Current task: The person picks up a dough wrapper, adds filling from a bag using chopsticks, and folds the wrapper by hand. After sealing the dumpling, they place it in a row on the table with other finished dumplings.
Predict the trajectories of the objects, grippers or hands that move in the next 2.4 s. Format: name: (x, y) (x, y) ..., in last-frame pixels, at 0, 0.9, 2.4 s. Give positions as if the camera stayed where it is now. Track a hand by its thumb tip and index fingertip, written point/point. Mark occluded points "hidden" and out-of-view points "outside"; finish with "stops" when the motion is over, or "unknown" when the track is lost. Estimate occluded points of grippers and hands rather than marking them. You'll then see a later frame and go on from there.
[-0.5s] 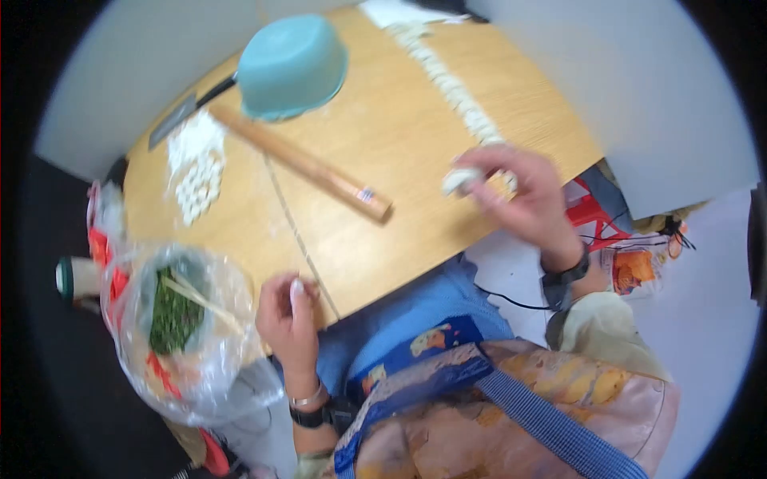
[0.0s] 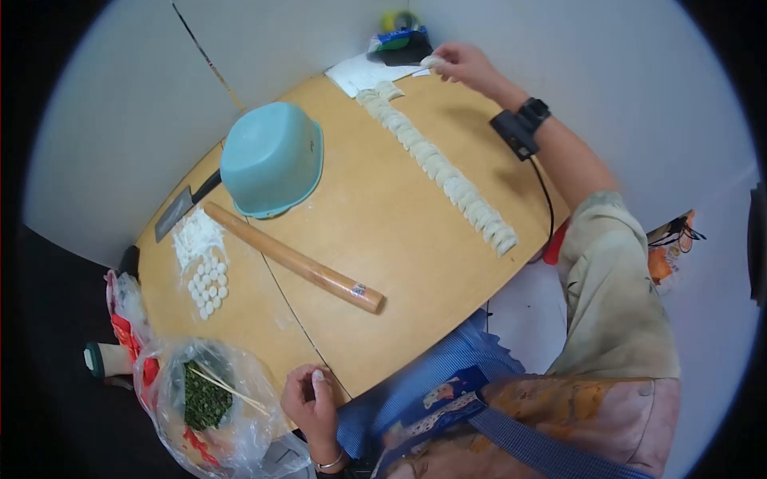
folded white dumpling: (431, 61) (396, 97) (396, 99)
right hand: (429, 64)/(426, 59) (402, 95)/(402, 91) (457, 79)/(453, 74)

